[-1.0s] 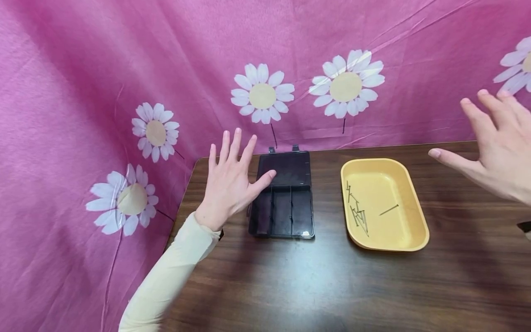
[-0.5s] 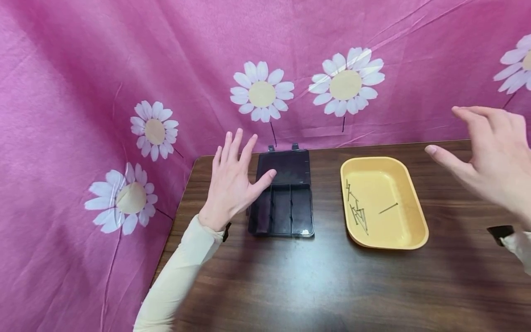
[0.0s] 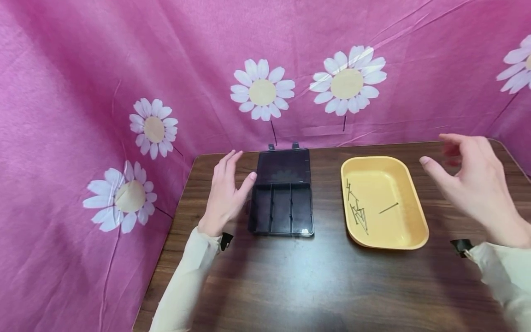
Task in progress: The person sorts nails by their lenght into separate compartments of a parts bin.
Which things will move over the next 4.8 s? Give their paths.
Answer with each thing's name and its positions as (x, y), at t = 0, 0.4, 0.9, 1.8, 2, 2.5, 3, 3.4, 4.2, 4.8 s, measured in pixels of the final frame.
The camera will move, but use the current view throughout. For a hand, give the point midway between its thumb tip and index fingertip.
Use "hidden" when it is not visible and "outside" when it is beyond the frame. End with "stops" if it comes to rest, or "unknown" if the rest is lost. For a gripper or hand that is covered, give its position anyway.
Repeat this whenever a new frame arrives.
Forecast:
left hand: (252, 163) (242, 181) (244, 196) (245, 207) (247, 208) (252, 211) stops
right hand: (444, 147) (423, 167) (402, 185) (378, 207) (376, 210) (374, 214) (373, 215) (377, 216) (382, 215) (380, 220)

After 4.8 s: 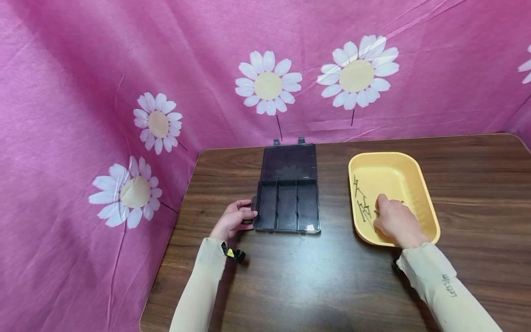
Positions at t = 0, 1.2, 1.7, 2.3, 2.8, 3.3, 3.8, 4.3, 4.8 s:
long metal nail: hidden hidden (384, 203) (391, 197) (395, 196) (386, 191) (366, 186) (345, 187) (325, 190)
right hand: (389, 218) (390, 214) (394, 206) (398, 198) (403, 189) (393, 185) (373, 180) (350, 181) (331, 185)

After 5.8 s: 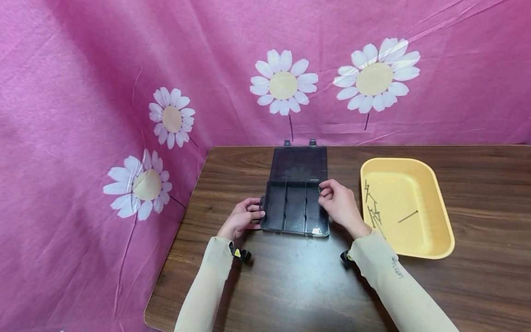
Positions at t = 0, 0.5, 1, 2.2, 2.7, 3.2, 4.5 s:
right hand: (328, 193) (327, 192) (326, 193) (332, 187) (342, 182) (364, 180) (420, 205)

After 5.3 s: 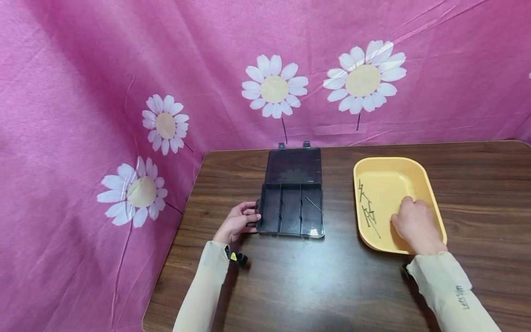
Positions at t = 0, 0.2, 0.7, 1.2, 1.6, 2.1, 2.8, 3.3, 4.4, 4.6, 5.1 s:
right hand: (412, 216) (408, 213) (399, 211) (410, 218) (409, 224) (407, 226) (402, 228) (401, 225) (405, 217) (405, 215) (405, 211)

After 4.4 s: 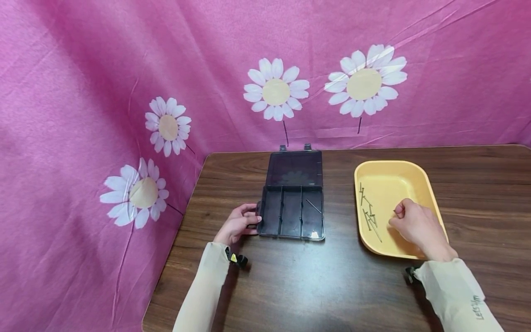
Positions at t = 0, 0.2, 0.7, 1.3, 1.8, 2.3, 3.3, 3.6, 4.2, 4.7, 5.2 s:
long metal nail: (395, 215) (395, 214) (397, 211) (397, 207) (394, 201) (391, 198) (364, 193) (353, 194) (333, 200) (322, 205) (318, 208)
right hand: (406, 220) (406, 218) (406, 214) (405, 209) (403, 204) (399, 199) (371, 194) (361, 195) (340, 200) (329, 204) (325, 207)

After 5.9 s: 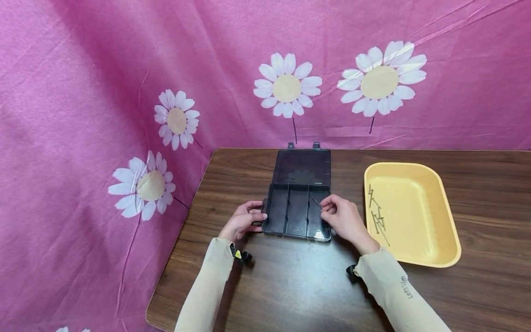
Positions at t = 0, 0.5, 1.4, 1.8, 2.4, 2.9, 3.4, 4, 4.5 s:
right hand: (329, 211) (328, 211) (331, 207) (336, 205) (361, 200) (393, 204) (394, 222) (391, 229) (398, 232)

